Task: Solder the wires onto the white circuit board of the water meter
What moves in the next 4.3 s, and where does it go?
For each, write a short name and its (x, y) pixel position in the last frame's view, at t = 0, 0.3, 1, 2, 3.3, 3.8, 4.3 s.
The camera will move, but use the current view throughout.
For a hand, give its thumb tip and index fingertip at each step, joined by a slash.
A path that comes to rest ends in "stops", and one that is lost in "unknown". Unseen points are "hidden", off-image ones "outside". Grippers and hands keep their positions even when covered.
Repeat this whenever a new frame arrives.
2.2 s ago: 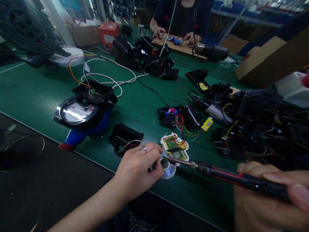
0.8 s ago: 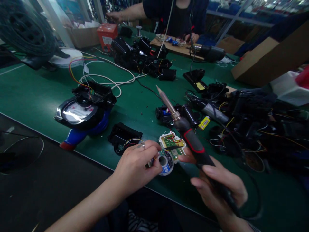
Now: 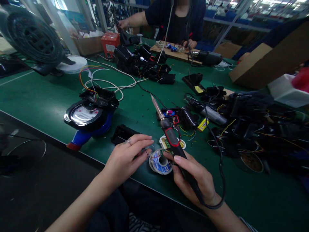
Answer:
black and red soldering iron: (176, 146) (176, 145) (174, 144) hidden (253, 146) (266, 145) (246, 145)
thin yellow and white wires: (145, 150) (145, 151) (141, 147) (137, 143) (143, 140) stops
left hand: (147, 150)/(153, 145) (151, 149)/(153, 147) (155, 154)/(157, 153) (156, 153)/(157, 153) (159, 181)/(157, 176) (155, 183)/(151, 183) (156, 187)/(156, 178)

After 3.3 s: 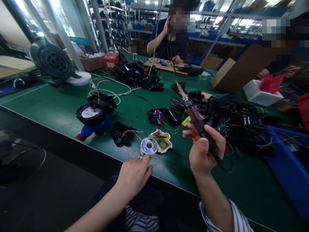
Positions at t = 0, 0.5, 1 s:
black and red soldering iron: (198, 122) (204, 121) (194, 122)
left hand: (148, 166)/(147, 163) (145, 167)/(142, 168) (144, 167)/(145, 162)
right hand: (201, 139)/(208, 127) (203, 138)/(211, 127) (192, 141)/(200, 129)

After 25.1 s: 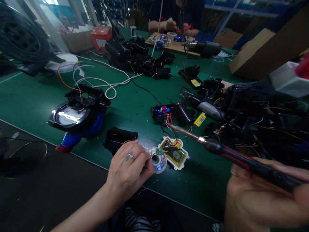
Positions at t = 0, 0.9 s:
left hand: (149, 158)/(151, 161) (117, 181)/(116, 169)

